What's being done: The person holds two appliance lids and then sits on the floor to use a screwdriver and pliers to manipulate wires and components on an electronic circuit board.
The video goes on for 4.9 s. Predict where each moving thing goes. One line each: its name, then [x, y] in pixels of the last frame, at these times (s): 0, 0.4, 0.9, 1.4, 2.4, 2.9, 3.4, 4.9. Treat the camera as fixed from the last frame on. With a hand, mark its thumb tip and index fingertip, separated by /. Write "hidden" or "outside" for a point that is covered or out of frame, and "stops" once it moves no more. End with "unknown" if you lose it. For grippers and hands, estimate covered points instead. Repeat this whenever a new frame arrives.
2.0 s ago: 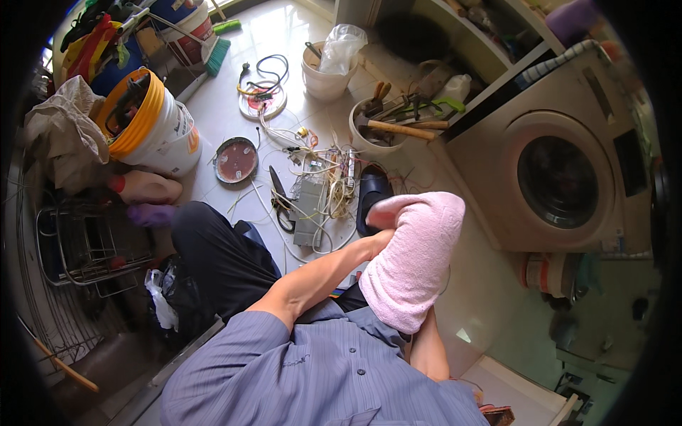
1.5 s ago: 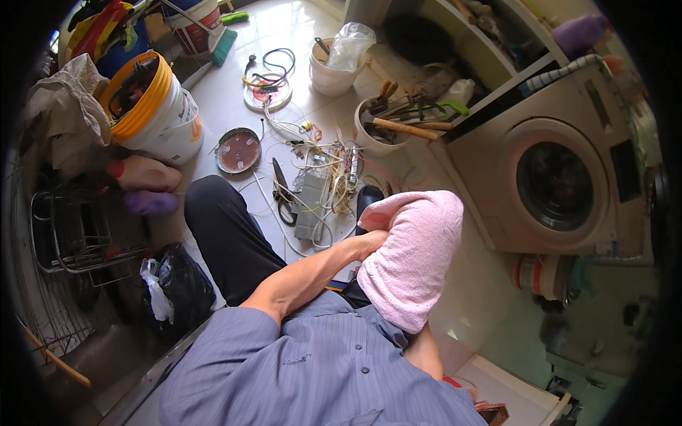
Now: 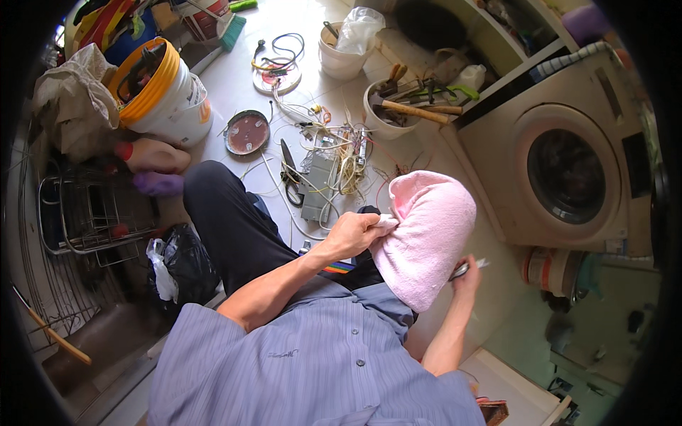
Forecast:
circuit board panel on metal plate: [319, 187] [319, 187] [319, 187] [323, 182] [355, 155] [367, 163] [361, 156] [359, 149]
utility knife: [466, 268] [504, 139] [431, 128] [419, 138] [390, 157] [413, 165] [415, 152] [410, 140]
left hand: [384, 232]/[380, 228] [325, 247]/[322, 237] [301, 208]/[297, 210] [310, 199]/[308, 205] [343, 198]/[337, 203] [330, 167]/[328, 160] [342, 167]/[345, 168] [343, 171]/[342, 168]
right hand: [471, 253]/[466, 259] [499, 123]/[500, 116] [416, 130]/[414, 130] [406, 142]/[406, 143] [369, 150]/[369, 154] [395, 158]/[391, 152] [396, 150]/[390, 145] [392, 141]/[385, 140]

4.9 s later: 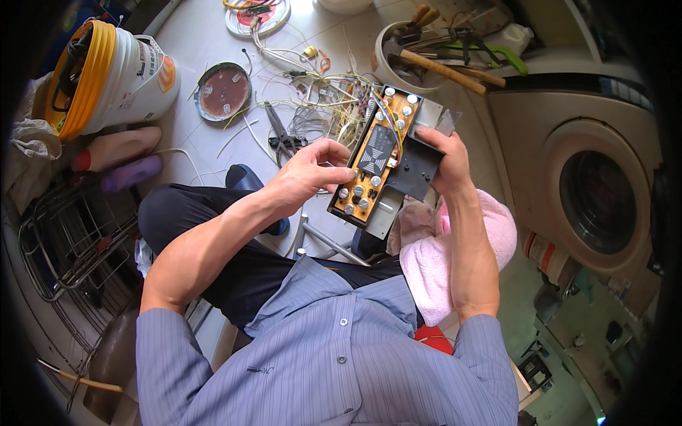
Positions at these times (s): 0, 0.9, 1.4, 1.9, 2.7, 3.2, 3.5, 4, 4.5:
circuit board panel on metal plate: [380, 158] [378, 158] [376, 159] [370, 161] [347, 194] [324, 147] [323, 141] [324, 135] [331, 141]
utility knife: [445, 130] [440, 130] [437, 128] [431, 130] [367, 143] [424, 130] [421, 128] [370, 159] [349, 169]
tangled wire harness: [339, 106] [339, 106] [339, 106] [339, 106] [344, 109] [369, 112] [369, 107] [365, 101] [371, 108]
left hand: [353, 174]/[349, 159] [354, 175]/[345, 161] [355, 176]/[339, 164] [361, 167]/[349, 160] [350, 189]/[345, 190] [321, 151]/[324, 148] [319, 148]/[317, 138] [321, 143]/[316, 131] [329, 145]/[324, 139]
right hand: [421, 128]/[410, 123] [414, 130]/[404, 124] [410, 131]/[400, 123] [405, 132]/[396, 124] [365, 150]/[368, 149] [404, 120]/[403, 122] [404, 114]/[402, 121] [370, 145]/[361, 130] [359, 162]/[358, 158]

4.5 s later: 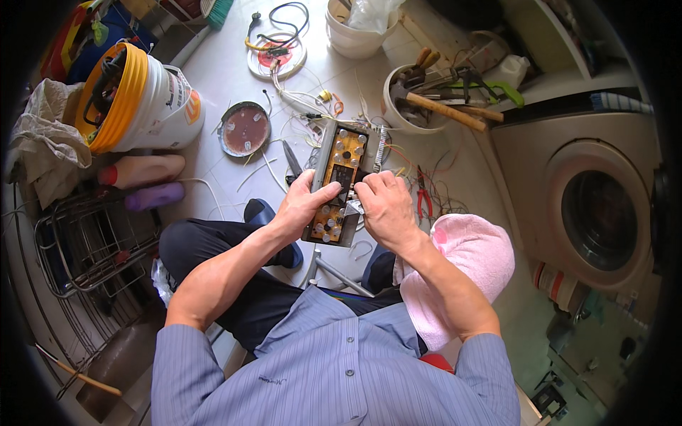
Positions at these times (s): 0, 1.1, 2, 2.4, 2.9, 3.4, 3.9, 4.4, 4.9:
circuit board panel on metal plate: [341, 181] [340, 189] [319, 159] [334, 175] [341, 184] [346, 185] [348, 199] [348, 200] [346, 210]
utility knife: [356, 207] [367, 212] [394, 187] [409, 179] [410, 190] [408, 191] [396, 192] [397, 190] [389, 190]
tangled wire harness: [375, 151] [362, 162] [344, 149] stops
left hand: [338, 185]/[335, 179] [339, 182]/[337, 184] [304, 147]/[319, 153] [319, 163]/[335, 165] [327, 173]/[342, 178] [328, 175]/[350, 181] [335, 180]/[358, 199] [339, 182]/[361, 214] [340, 188]/[363, 220]
right hand: [365, 200]/[364, 196] [364, 211]/[362, 199] [382, 178]/[378, 176] [383, 170]/[383, 180] [388, 178]/[395, 190] [393, 179]/[392, 191] [366, 210]/[368, 202] [368, 196]/[367, 197] [363, 194]/[363, 201]

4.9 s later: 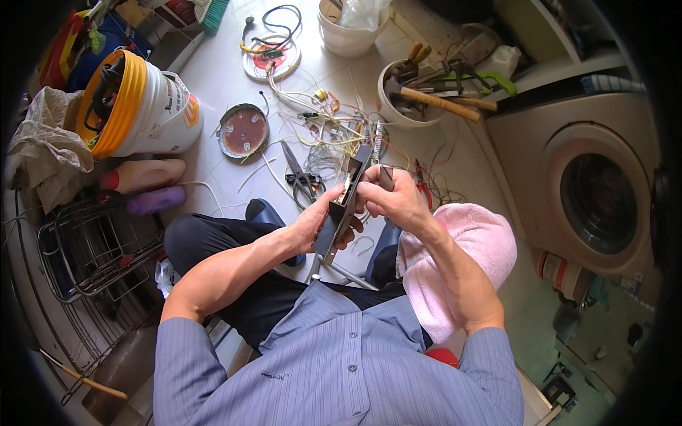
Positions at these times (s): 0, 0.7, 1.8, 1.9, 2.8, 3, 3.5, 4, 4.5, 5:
circuit board panel on metal plate: [345, 202] [345, 194] [330, 225] [331, 226] [339, 162] [340, 161] [345, 161] [345, 161] [345, 163] [337, 167]
utility knife: [386, 180] [390, 176] [387, 180] [388, 179] [397, 169] [401, 168] [402, 167] [401, 167] [401, 166] [392, 172]
left hand: [338, 181]/[362, 212] [335, 174]/[358, 200] [349, 206]/[373, 240] [350, 199]/[376, 232] [326, 171]/[323, 158] [328, 168]/[325, 155] [329, 172]/[331, 157] [333, 184]/[327, 156] [336, 183]/[327, 156] [343, 188]/[325, 166]
right hand: [360, 185]/[361, 191] [367, 179]/[368, 187] [361, 184]/[355, 187] [364, 183]/[358, 188] [381, 165]/[382, 172] [384, 162]/[384, 170] [381, 164]/[382, 167] [379, 162]/[387, 171] [381, 165]/[382, 167] [376, 171]/[379, 173]

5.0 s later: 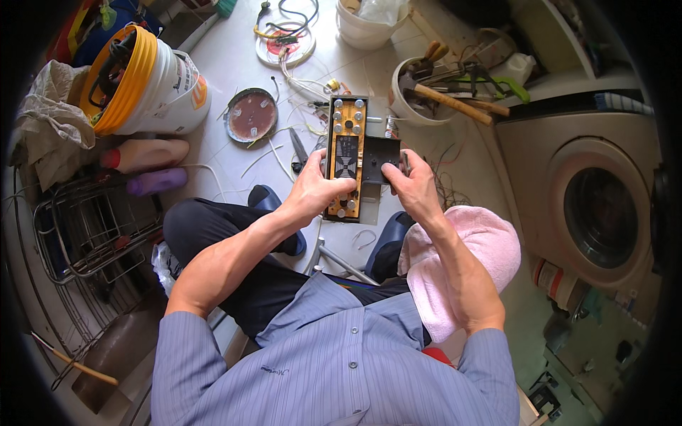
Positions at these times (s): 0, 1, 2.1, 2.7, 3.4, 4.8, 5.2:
circuit board panel on metal plate: [350, 158] [358, 159] [364, 173] [361, 177] [362, 171] [352, 157] [277, 83]
utility knife: [404, 167] [413, 159] [392, 171] [390, 173] [400, 166] [412, 158] [409, 156]
left hand: [354, 180]/[337, 156] [356, 197]/[354, 166] [356, 184]/[353, 179] [353, 179]/[344, 180] [352, 182]/[349, 180] [346, 157]/[341, 153] [260, 83]/[261, 80]
right hand: [388, 165]/[391, 167] [395, 159]/[397, 162] [380, 174]/[378, 176] [375, 177]/[378, 185] [383, 170]/[384, 171] [390, 156]/[391, 156] [397, 138]/[398, 142]

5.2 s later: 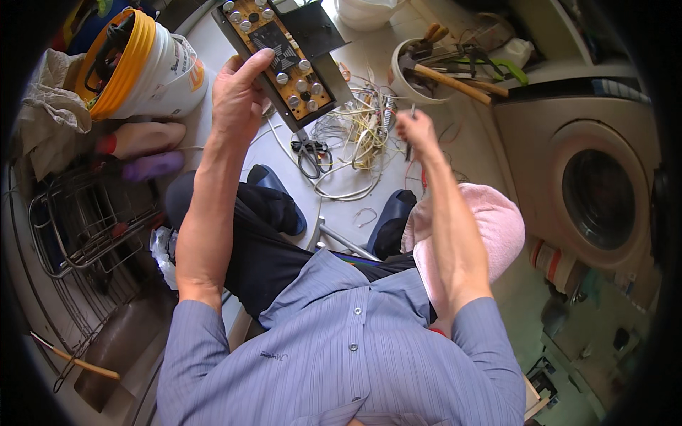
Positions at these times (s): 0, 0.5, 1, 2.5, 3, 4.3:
circuit board panel on metal plate: [282, 55] [276, 63] [291, 74] [284, 125] [370, 173] [380, 187]
utility knife: [410, 133] [350, 209] hidden hidden hidden hidden
dark-handled screwdriver: hidden hidden [475, 224] [436, 229] [546, 267] [536, 333]
left hand: [265, 55]/[266, 53] [256, 61]/[256, 55] [275, 67]/[276, 69] [266, 128]/[270, 110] [356, 163]/[364, 156] [369, 176]/[361, 149]
right hand: [398, 115]/[398, 119] [343, 185]/[354, 190] [512, 109]/[511, 97] [425, 240]/[425, 235] [533, 238]/[538, 233] [502, 254]/[530, 232]

